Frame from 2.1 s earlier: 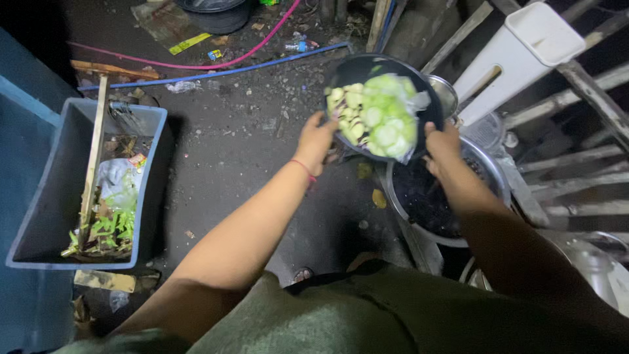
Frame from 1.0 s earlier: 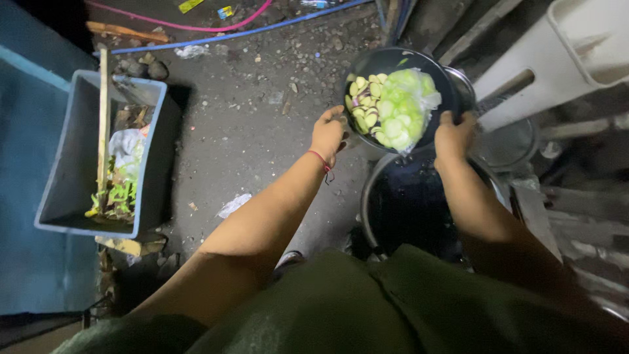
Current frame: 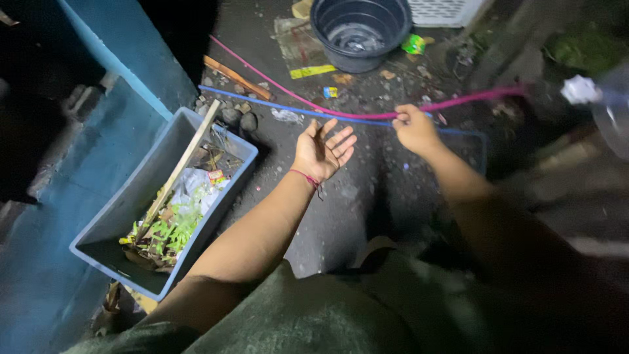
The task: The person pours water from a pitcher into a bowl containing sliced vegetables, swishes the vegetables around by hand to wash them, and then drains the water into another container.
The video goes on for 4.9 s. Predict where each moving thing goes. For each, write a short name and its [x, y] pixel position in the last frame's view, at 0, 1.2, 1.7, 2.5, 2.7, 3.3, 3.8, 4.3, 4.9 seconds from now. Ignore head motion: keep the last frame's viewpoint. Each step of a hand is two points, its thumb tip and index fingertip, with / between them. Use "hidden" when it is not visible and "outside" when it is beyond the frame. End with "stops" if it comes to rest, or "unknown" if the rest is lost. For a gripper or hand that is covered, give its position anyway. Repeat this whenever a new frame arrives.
pink hose: [364, 116] [314, 83] [333, 73] outside [398, 20] [354, 29] [357, 30] [334, 17] [229, 47]
left hand: [314, 121]/[336, 121] [291, 95]/[297, 96] [323, 35]/[327, 34] [268, 3]/[281, 13] [252, 19]/[264, 11] [356, 45]/[368, 51] [368, 53]/[380, 56] [326, 40]/[324, 37] [250, 86]/[248, 79]
right hand: [395, 123]/[398, 111] [348, 76]/[344, 72] [336, 36]/[328, 49] [490, 21]/[463, 26] [499, 44]/[473, 46] outside [312, 19]/[313, 23] outside/[302, 3] [210, 47]/[211, 47]

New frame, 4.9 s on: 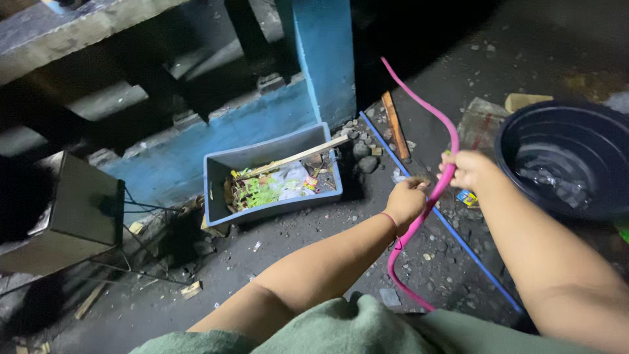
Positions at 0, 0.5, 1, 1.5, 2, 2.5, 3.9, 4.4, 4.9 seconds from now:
pink hose: [450, 167] [449, 167] [452, 166] [483, 255] [575, 342] [510, 284] outside stops
left hand: [424, 185]/[429, 183] [410, 180]/[415, 179] [411, 182]/[417, 183] [452, 248]/[453, 252] [479, 290]/[476, 295] [525, 309]/[511, 301] unknown
right hand: [443, 156]/[443, 157] [438, 170]/[437, 169] [444, 166]/[443, 162] [486, 241]/[483, 242] [581, 339]/[567, 334] [530, 306]/[534, 301] unknown

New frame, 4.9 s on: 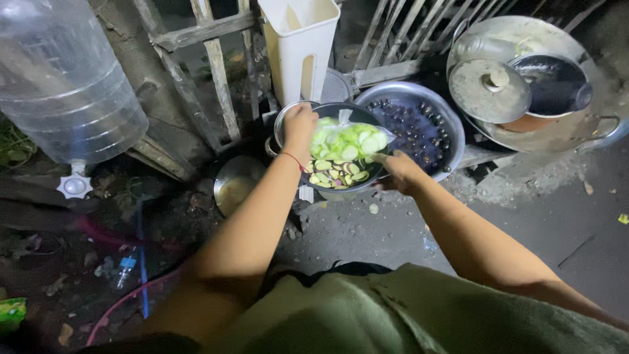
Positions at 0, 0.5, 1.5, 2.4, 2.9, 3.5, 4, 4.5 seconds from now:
black bowl of sliced vegetables: [344, 148] [364, 138] outside outside [311, 6] stops
translucent plastic pitcher: [337, 195] [337, 195] [337, 195] [337, 195] [369, 135] [360, 161] [342, 190] [318, 187]
left hand: [311, 103]/[314, 114] [307, 112]/[310, 108] outside/[303, 1] outside/[287, 8] [336, 96]/[337, 98] [368, 184]/[371, 175] [310, 145]/[308, 147] [223, 153]/[225, 160]
right hand: [376, 158]/[381, 159] [395, 170]/[390, 157] [388, 12]/[378, 14] [388, 134]/[394, 134] [388, 161]/[392, 150] [392, 176]/[393, 158] [346, 178]/[362, 157] [308, 166]/[322, 165]

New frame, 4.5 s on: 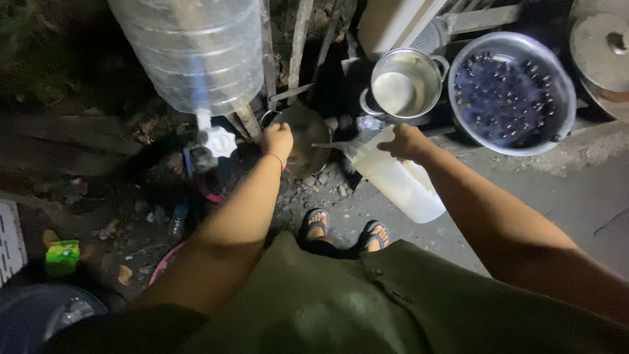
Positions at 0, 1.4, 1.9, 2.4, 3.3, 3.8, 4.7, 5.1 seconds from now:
translucent plastic pitcher: [398, 175] [386, 189] [403, 107] [372, 88] [358, 107] [391, 118] [492, 146] outside
left hand: [286, 123]/[286, 130] [309, 146]/[307, 148] [314, 132]/[310, 134] [311, 135]/[312, 138] [327, 98]/[325, 93] [342, 88]/[344, 89] [403, 112]/[395, 126] [455, 68]/[462, 88]
right hand: [379, 147]/[393, 147] [368, 152]/[382, 140] [342, 106]/[343, 99] [343, 114]/[340, 75] [387, 138]/[403, 90] [423, 153]/[444, 112] [508, 168]/[543, 145] outside

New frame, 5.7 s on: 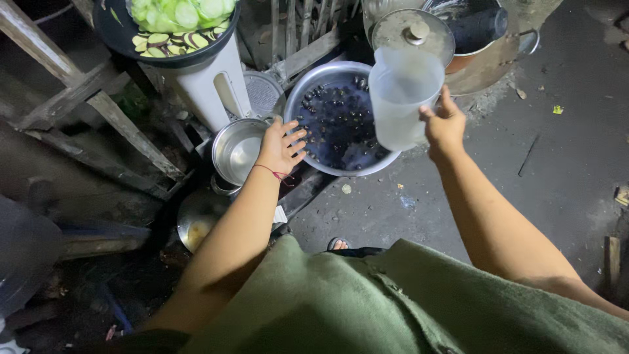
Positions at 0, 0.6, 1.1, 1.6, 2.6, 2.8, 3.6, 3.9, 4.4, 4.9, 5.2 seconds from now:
translucent plastic pitcher: [405, 96] [358, 96] [180, 201] [162, 217] [266, 175] [269, 173] [261, 201] stops
left hand: [276, 117]/[297, 122] [230, 137]/[240, 136] [141, 194]/[172, 194] [141, 213]/[145, 205] [169, 244]/[167, 235] [141, 281]/[137, 273] outside outside outside outside outside
right hand: [419, 108]/[441, 84] [387, 110]/[395, 76] [225, 212]/[222, 175] [201, 236]/[197, 197] [286, 194]/[296, 172] [284, 190]/[299, 171] [131, 323]/[100, 329] outside outside outside outside

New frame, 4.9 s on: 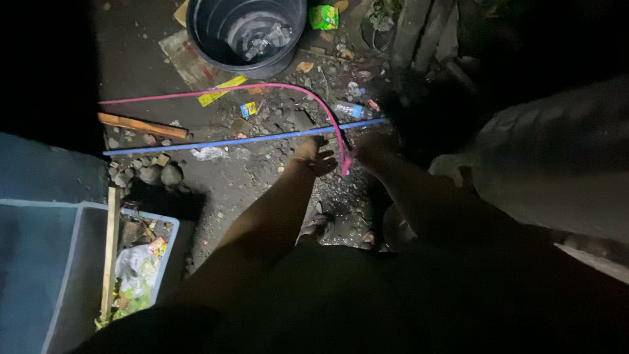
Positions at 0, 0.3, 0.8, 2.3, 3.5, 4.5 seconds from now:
pink hose: [300, 89] [309, 88] [332, 92] [461, 315] stops
left hand: [320, 136]/[327, 140] [326, 130]/[333, 134] [356, 111]/[359, 116] outside [597, 336]/[585, 320] [438, 185]/[438, 182]
right hand: [360, 147]/[363, 140] [360, 154]/[362, 148] [388, 157]/[387, 157] outside outside [532, 343]/[524, 329]

